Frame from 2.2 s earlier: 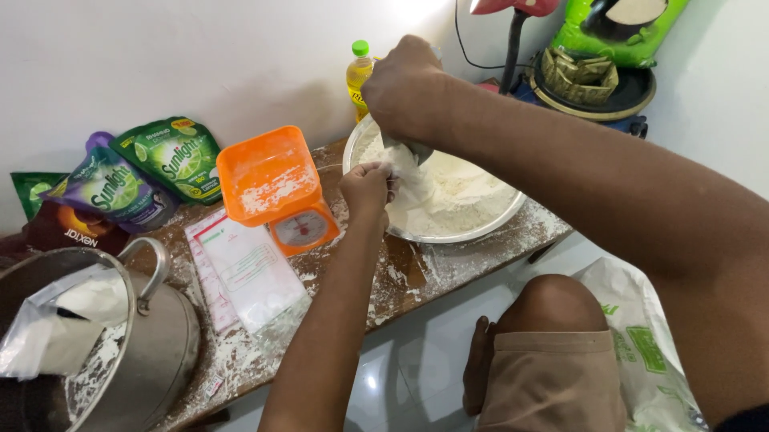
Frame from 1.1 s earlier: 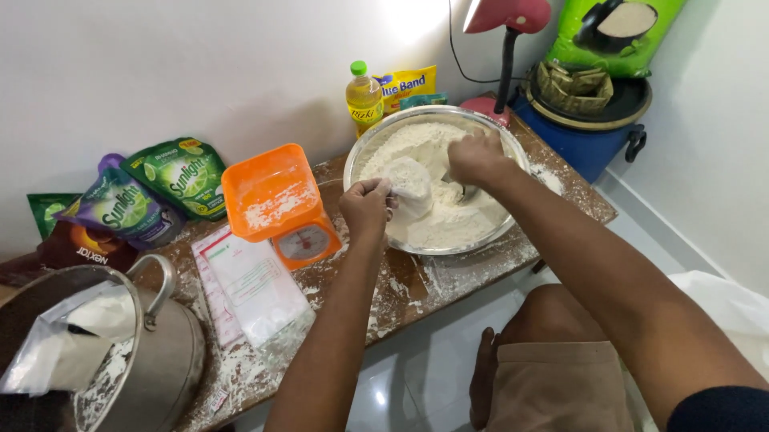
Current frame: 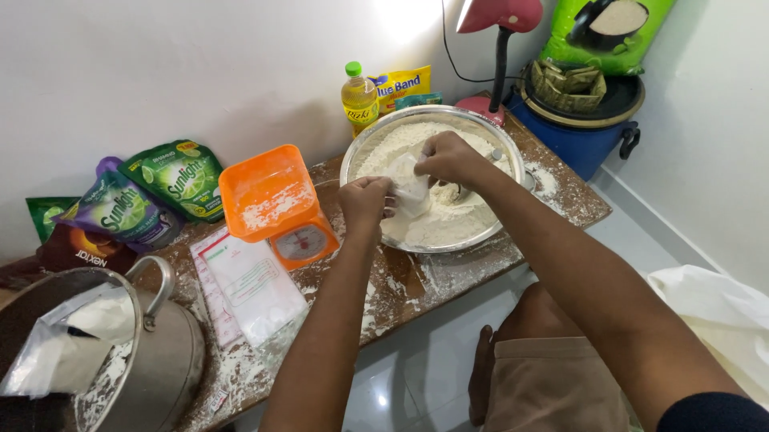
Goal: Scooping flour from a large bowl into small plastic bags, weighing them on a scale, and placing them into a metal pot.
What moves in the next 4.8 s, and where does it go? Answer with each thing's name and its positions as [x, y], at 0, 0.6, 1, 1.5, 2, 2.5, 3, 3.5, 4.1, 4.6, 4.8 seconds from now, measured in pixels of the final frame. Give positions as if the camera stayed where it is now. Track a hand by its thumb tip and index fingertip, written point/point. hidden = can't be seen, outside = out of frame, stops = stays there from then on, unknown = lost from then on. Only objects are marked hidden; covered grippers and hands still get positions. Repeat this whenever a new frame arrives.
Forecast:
clear plastic bag of flour: [406, 186] [406, 185] [408, 183] [407, 158] [285, 149] [227, 174] [238, 184] [238, 187] [237, 187] [236, 189] [244, 188]
left hand: [386, 187]/[387, 186] [384, 183]/[381, 182] [384, 178]/[384, 180] [378, 151]/[381, 153] [232, 142]/[243, 156] [166, 176]/[176, 179] [185, 183]/[193, 187] [190, 191]/[198, 189] [186, 192]/[196, 190] [180, 204]/[187, 197] [184, 223]/[196, 224]
right hand: [415, 171]/[423, 168] [421, 164]/[423, 157] [426, 164]/[426, 166] [425, 129]/[423, 130] [286, 117]/[291, 126] [221, 150]/[228, 157] [235, 159]/[236, 165] [234, 169]/[240, 178] [233, 169]/[240, 180] [222, 172]/[249, 182] [243, 169]/[268, 187]

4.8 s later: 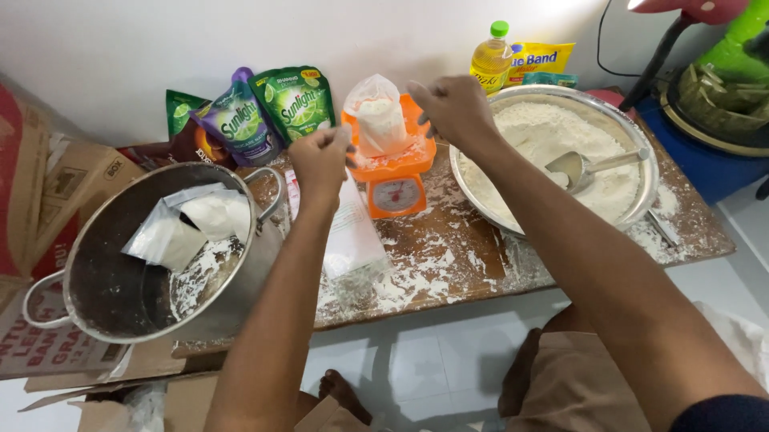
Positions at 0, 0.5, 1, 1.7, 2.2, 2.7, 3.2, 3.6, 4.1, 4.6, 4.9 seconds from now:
clear plastic bag of flour: [377, 118] [377, 118] [377, 118] [377, 118] [377, 118] [377, 118] [377, 118] [387, 105] [400, 83] [527, 90] [547, 147]
left hand: [345, 135]/[351, 139] [378, 308]/[387, 315] [381, 337]/[387, 339] [383, 335]/[391, 339] [384, 334]/[390, 338] [378, 252]/[380, 251] [351, 112]/[347, 126] [357, 105]/[358, 102] [373, 69]/[382, 74] [504, 63]/[509, 75] [528, 125]/[522, 131]
right hand: [411, 94]/[427, 119] [471, 268]/[467, 270] [480, 304]/[477, 296] [483, 314]/[479, 308] [484, 315]/[483, 319] [465, 226]/[464, 223] [413, 78]/[423, 92] [399, 81]/[408, 99] [415, 54]/[427, 78] [553, 46]/[572, 78] [573, 117]/[574, 141]

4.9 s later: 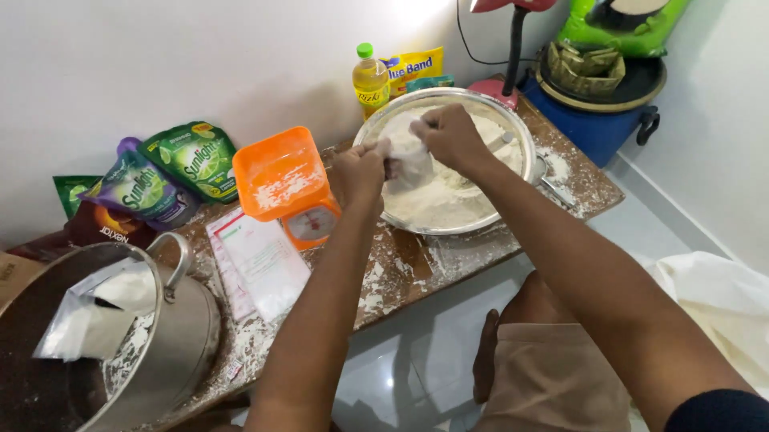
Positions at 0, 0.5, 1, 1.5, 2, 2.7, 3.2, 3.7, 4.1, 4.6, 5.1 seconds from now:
clear plastic bag of flour: [406, 158] [408, 170] [411, 171] [408, 170] [410, 169] [412, 168] [418, 175] [411, 175] stops
metal scoop: [499, 143] [499, 143] [460, 148] [456, 111] [436, 116] [465, 89] [441, 129] [404, 118] [383, 110] [383, 109] [378, 94]
left hand: [380, 144]/[381, 149] [386, 165]/[387, 170] [388, 172]/[387, 167] [391, 166]/[386, 168] [392, 162]/[387, 170] [392, 161]/[391, 163] [400, 165]/[402, 168] [394, 158]/[396, 162] stops
right hand: [418, 128]/[426, 149] [429, 123]/[444, 135] [466, 162]/[474, 165] [466, 125]/[483, 125] [445, 135]/[451, 130] [497, 105]/[494, 96] [472, 124]/[477, 135] [442, 123]/[454, 119] [427, 115]/[436, 103] [415, 126]/[427, 108] [416, 125]/[424, 100]

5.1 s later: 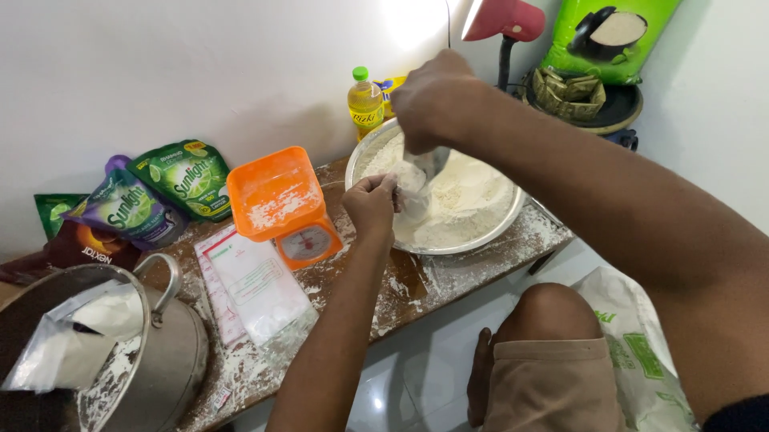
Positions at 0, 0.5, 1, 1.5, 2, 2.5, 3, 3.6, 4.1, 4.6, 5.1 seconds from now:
metal scoop: [429, 160] [476, 147] [464, 185] [472, 189] stops
right hand: [420, 146]/[428, 121] [488, 143]/[497, 127] [461, 171]/[469, 167] [423, 173]/[429, 179] [430, 168]/[437, 166] [432, 159]/[436, 163] [436, 163]/[433, 164] [440, 173]/[435, 169] [417, 172]/[426, 172] [422, 162]/[440, 171] [425, 176]/[425, 168]

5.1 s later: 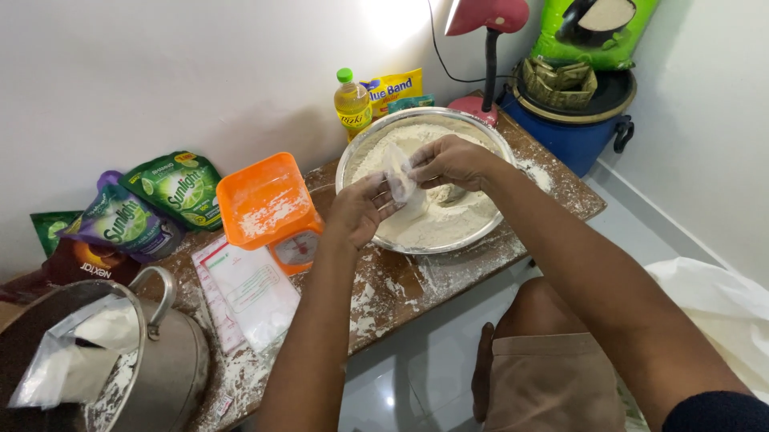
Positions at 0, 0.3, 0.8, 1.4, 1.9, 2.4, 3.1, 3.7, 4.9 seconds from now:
clear plastic bag of flour: [402, 184] [406, 187] [400, 179] [402, 181] [402, 180] [402, 174] [403, 185] [333, 146] [201, 195]
left hand: [382, 177]/[387, 176] [392, 187]/[384, 176] [364, 164]/[360, 154] [372, 160]/[369, 159] [365, 152]/[369, 151] [414, 188]/[363, 152] [387, 151]/[387, 151] [299, 96]/[300, 87] [149, 158]/[163, 163]
right hand: [410, 176]/[410, 167] [416, 168]/[416, 164] [422, 132]/[418, 132] [427, 136]/[421, 142] [434, 132]/[430, 148] [441, 113]/[425, 119] [415, 139]/[414, 142] [334, 79]/[336, 85] [192, 141]/[198, 153]

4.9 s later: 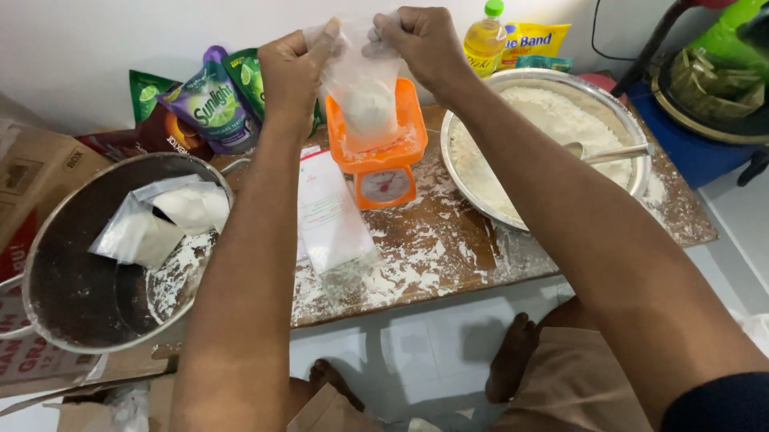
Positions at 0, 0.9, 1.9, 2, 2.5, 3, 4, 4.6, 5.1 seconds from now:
clear plastic bag of flour: [364, 91] [372, 96] [372, 92] [372, 93] [370, 90] [371, 91] [371, 90] [369, 89] [379, 119]
left hand: [335, 31]/[340, 42] [338, 53]/[340, 69] [359, 84]/[344, 95] [364, 94]/[354, 89] [344, 66]/[348, 82] [345, 57]/[351, 70] [322, 39]/[325, 50] [316, 69]/[309, 61] [323, 254]/[327, 253]
right hand: [379, 25]/[375, 42] [376, 43]/[374, 61] [376, 77]/[380, 75] [375, 83]/[379, 82] [376, 60]/[385, 87] [381, 53]/[404, 92] [386, 30]/[385, 56] [413, 38]/[407, 40] [486, 199]/[471, 222]

